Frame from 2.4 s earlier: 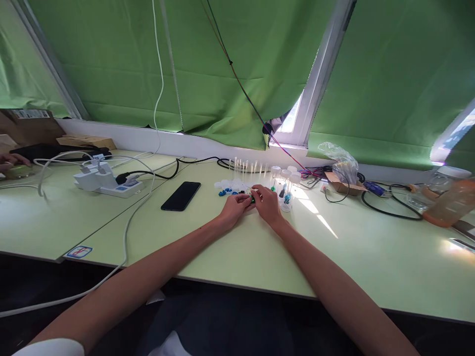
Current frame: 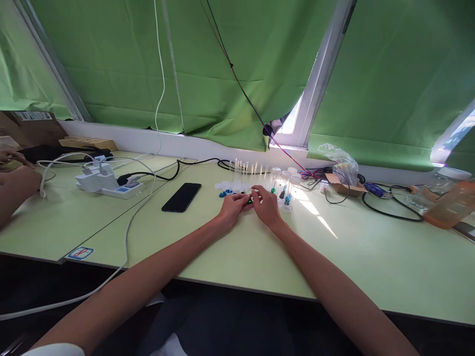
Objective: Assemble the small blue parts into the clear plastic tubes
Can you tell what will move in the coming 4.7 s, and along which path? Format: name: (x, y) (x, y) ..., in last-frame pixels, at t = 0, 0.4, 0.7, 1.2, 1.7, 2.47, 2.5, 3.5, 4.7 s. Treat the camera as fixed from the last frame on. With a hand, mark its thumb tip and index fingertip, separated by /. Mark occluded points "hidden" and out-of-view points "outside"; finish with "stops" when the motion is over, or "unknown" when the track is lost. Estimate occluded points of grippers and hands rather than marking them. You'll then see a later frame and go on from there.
left hand: (254, 195)/(252, 197) (253, 194)/(252, 197) (254, 194)/(253, 197) (253, 196)/(252, 196) (253, 196)/(252, 197) (249, 192)/(248, 194) (249, 191)/(248, 194) (245, 190)/(247, 195) (244, 189)/(247, 194)
right hand: (253, 192)/(249, 189) (254, 193)/(249, 188) (254, 193)/(249, 188) (254, 193)/(249, 187) (253, 194)/(248, 187) (260, 191)/(255, 189) (260, 191)/(255, 190) (262, 203)/(258, 203) (255, 201)/(253, 203)

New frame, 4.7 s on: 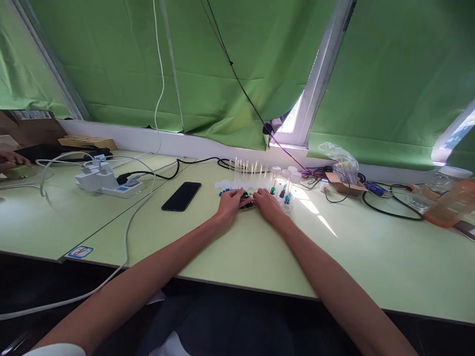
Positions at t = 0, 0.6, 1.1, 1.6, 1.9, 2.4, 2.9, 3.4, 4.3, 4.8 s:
right hand: (255, 200)/(253, 202) (254, 201)/(253, 200) (254, 200)/(252, 203) (254, 199)/(253, 202) (254, 199)/(254, 201) (254, 199)/(255, 201) (258, 195)/(257, 198) (261, 185)/(259, 190) (261, 185)/(260, 191) (257, 187)/(256, 190)

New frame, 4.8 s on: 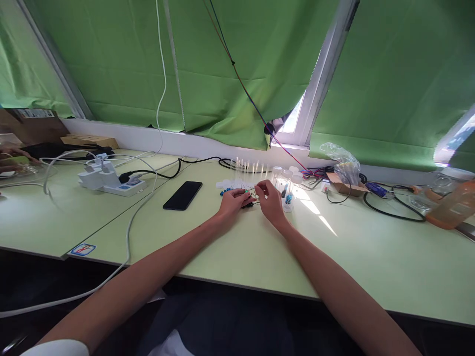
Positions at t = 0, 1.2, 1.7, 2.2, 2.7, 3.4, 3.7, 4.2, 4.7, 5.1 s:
right hand: (258, 186)/(257, 189) (259, 185)/(257, 190) (259, 186)/(254, 185) (258, 187)/(253, 183) (257, 187)/(251, 191) (252, 191)/(247, 193) stops

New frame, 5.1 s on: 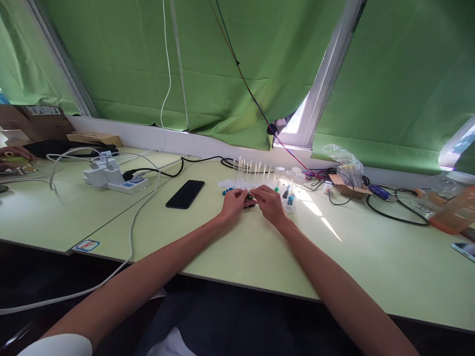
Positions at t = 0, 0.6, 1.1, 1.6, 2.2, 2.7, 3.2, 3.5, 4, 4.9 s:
left hand: (250, 189)/(250, 194) (253, 189)/(251, 194) (253, 189)/(251, 195) (253, 189)/(252, 195) (255, 190)/(252, 195) (255, 190)/(253, 195) (254, 190)/(252, 195) (255, 190)/(253, 195) (254, 189)/(254, 194) (259, 194)/(254, 191)
right hand: (255, 193)/(248, 194) (255, 190)/(253, 194) (256, 189)/(256, 194) (257, 187)/(258, 194) (258, 187)/(258, 193) (257, 188)/(256, 194) (258, 188)/(257, 194) (258, 188)/(258, 194) (260, 187)/(259, 192) (262, 185)/(261, 192)

